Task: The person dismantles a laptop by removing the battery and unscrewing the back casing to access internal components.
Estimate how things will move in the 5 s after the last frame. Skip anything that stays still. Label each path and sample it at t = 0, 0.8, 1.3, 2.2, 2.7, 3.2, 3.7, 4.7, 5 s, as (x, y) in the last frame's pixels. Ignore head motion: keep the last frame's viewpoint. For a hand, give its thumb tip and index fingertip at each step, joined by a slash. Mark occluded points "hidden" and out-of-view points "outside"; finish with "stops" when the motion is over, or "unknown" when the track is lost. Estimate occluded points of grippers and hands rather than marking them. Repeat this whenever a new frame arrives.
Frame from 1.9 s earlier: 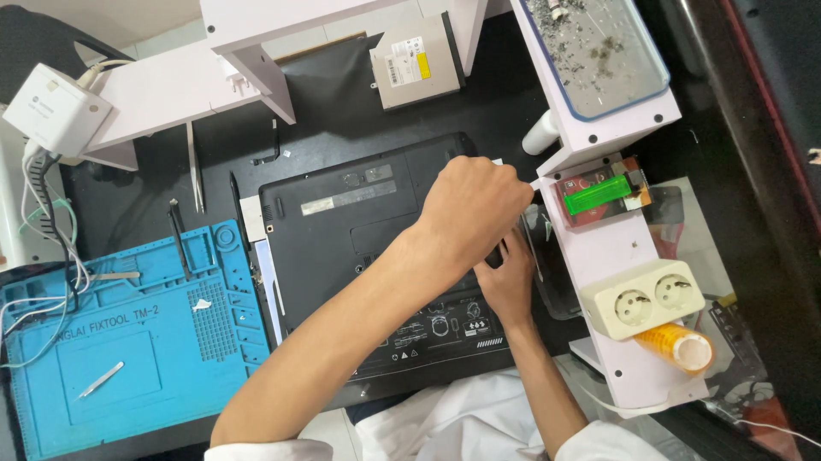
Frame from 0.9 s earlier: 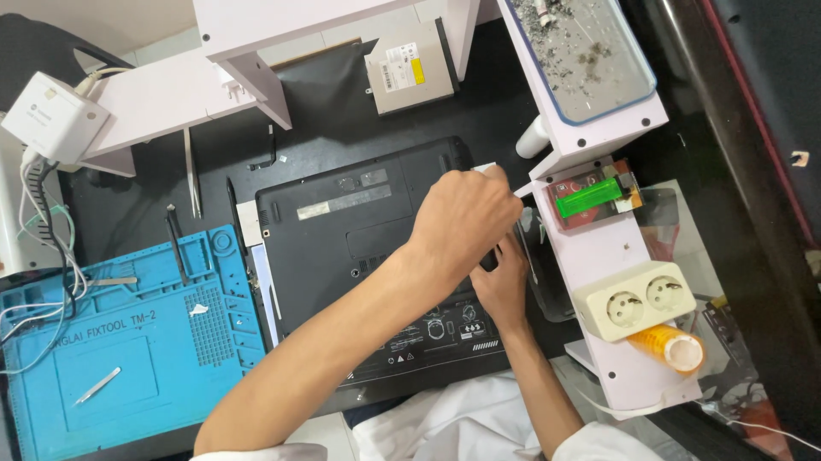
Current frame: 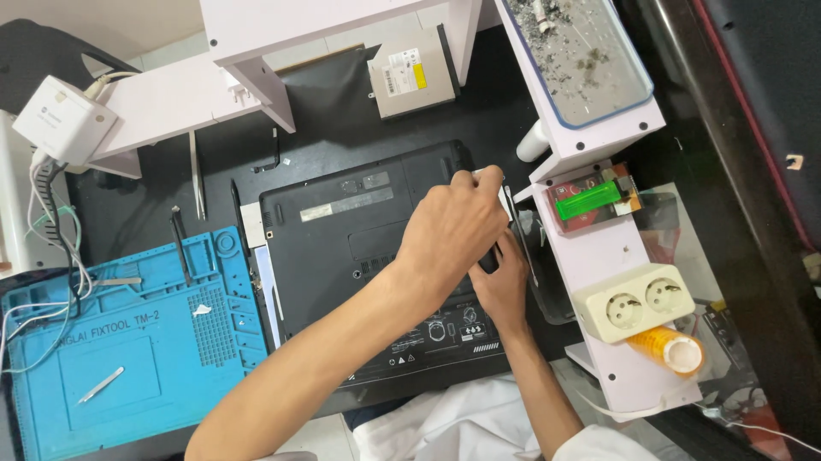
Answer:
black-handled precision screwdriver: hidden hidden hidden (383, 235) (403, 241) (364, 258) (226, 299) (265, 316) (283, 352)
left hand: (471, 214)/(468, 206) (470, 214)/(474, 197) (468, 218)/(469, 199) (363, 234)/(347, 236) (385, 242)/(371, 247) (339, 267)/(331, 267) (222, 324)/(239, 329) (238, 333)/(235, 327) (268, 362)/(259, 363)
right hand: (462, 255)/(478, 228) (458, 255)/(477, 221) (459, 255)/(477, 224) (462, 244)/(469, 231) (470, 245)/(475, 227) (440, 237)/(440, 228) (270, 277)/(269, 272) (370, 324)/(353, 266) (388, 335)/(372, 290)

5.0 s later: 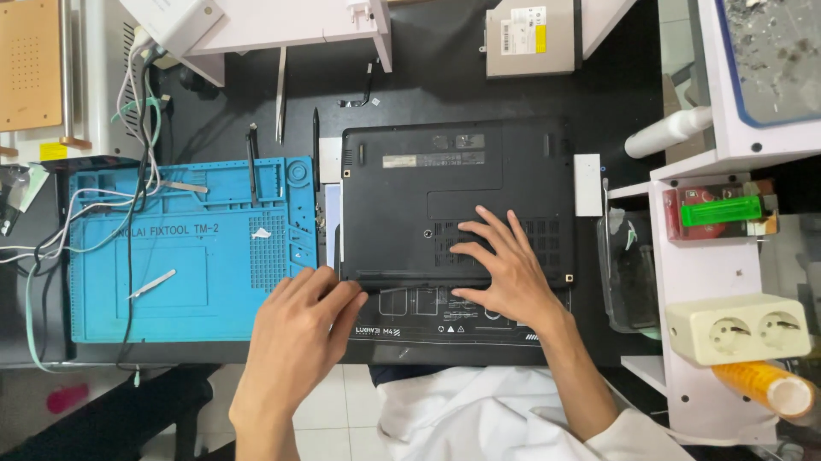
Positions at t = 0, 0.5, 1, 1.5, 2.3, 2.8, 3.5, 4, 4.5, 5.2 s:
black-handled precision screwdriver: (375, 292) (409, 289) hidden hidden hidden hidden hidden (379, 275) (282, 267) (273, 298)
left hand: (359, 298)/(349, 297) (380, 320)/(390, 301) (409, 305)/(408, 305) (401, 306)/(416, 290) (404, 311)/(418, 289) (399, 308)/(410, 289) (395, 314)/(410, 293) (359, 286)/(340, 284) (261, 282)/(260, 289) (242, 310)/(240, 304)
right hand: (457, 300)/(452, 251) (458, 296)/(463, 273) (460, 295)/(465, 273) (460, 293)/(463, 271) (461, 294)/(464, 272) (459, 296)/(464, 273) (461, 294)/(464, 273) (433, 295)/(431, 262) (358, 245)/(349, 236) (346, 275)/(327, 245)

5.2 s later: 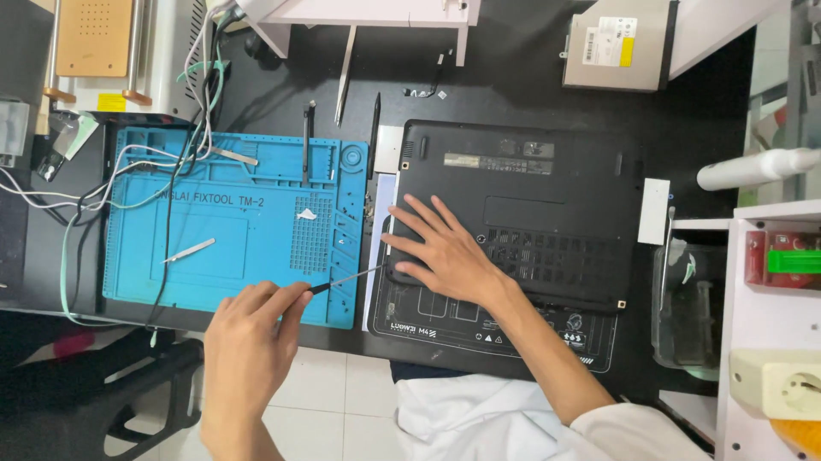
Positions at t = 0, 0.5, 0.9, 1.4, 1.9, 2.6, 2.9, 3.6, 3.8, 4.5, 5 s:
black-handled precision screwdriver: (332, 284) (351, 282) (363, 281) (392, 282) (392, 280) (395, 280) (399, 277) (391, 281) stops
left hand: (301, 293)/(299, 286) (328, 293)/(319, 297) (343, 298)/(339, 292) (364, 292)/(366, 286) (380, 275)/(361, 277) (361, 296)/(378, 272) (381, 274)/(377, 259) (368, 280)/(362, 280) (364, 289)/(365, 273) (367, 293)/(349, 293) (346, 305)/(362, 281)
right hand: (398, 269)/(383, 237) (417, 297)/(402, 263) (417, 298)/(403, 264) (425, 298)/(412, 267) (420, 298)/(406, 268) stops

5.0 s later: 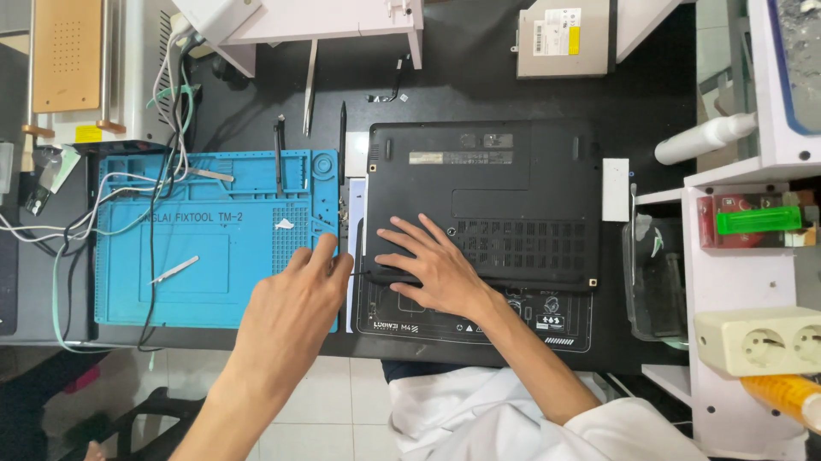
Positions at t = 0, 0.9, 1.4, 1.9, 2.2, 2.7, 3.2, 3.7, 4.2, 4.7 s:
black-handled precision screwdriver: (357, 274) (354, 272) (353, 274) (314, 268) (272, 256) (319, 229) (478, 220) (580, 211) (620, 213) (601, 197)
left hand: (315, 295)/(329, 271) (319, 295)/(330, 271) (312, 297)/(325, 270) (290, 277)/(271, 286) (252, 269)/(240, 276) (287, 241)/(275, 252) (454, 220)/(438, 218) (558, 213)/(552, 209) (576, 209)/(589, 200) (630, 210)/(628, 208)
right hand: (395, 290)/(380, 262) (391, 290)/(379, 264) (386, 288)/(377, 267) (369, 268)/(364, 258) (351, 232)/(352, 226) (391, 244)/(387, 197) (556, 269)/(584, 223) (566, 263)/(602, 223) (568, 263)/(602, 225) (564, 264)/(598, 232)

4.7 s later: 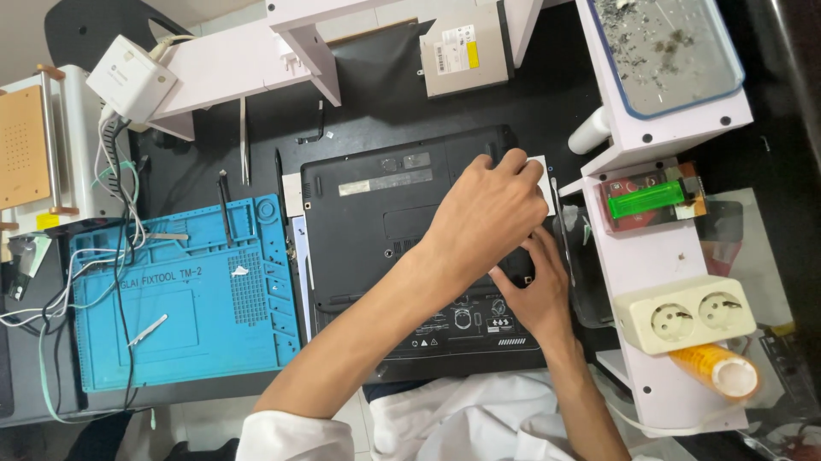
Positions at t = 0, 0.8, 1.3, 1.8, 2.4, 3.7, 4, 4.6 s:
black-handled precision screwdriver: (479, 208) (448, 189) (353, 207) (359, 178) (363, 138) (365, 131) (349, 189) (340, 206)
left hand: (511, 214)/(507, 212) (437, 193)/(412, 195) (340, 234)/(341, 217) (343, 203)/(340, 185) (348, 155)/(347, 155) (351, 150)/(350, 153) (335, 211)/(334, 209) (326, 228)/(329, 230)
right hand: (493, 269)/(516, 234) (487, 266)/(511, 228) (452, 227)/(462, 184) (451, 147)/(453, 129) (414, 132)/(411, 137) (402, 139)/(408, 138) (406, 216)/(388, 209) (403, 220)/(366, 193)

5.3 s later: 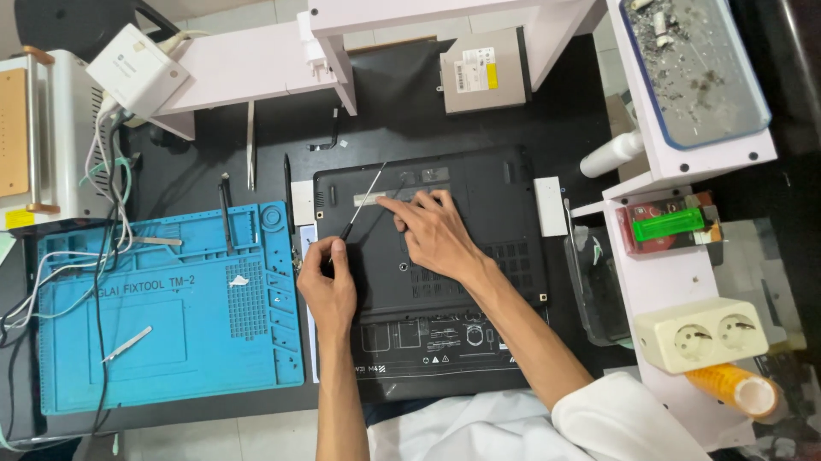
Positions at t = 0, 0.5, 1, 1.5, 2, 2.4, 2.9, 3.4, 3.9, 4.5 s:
right hand: (414, 232)/(381, 200) (403, 241)/(383, 211) (400, 249)/(378, 211) (393, 245)/(381, 210) (388, 236)/(385, 221) stops

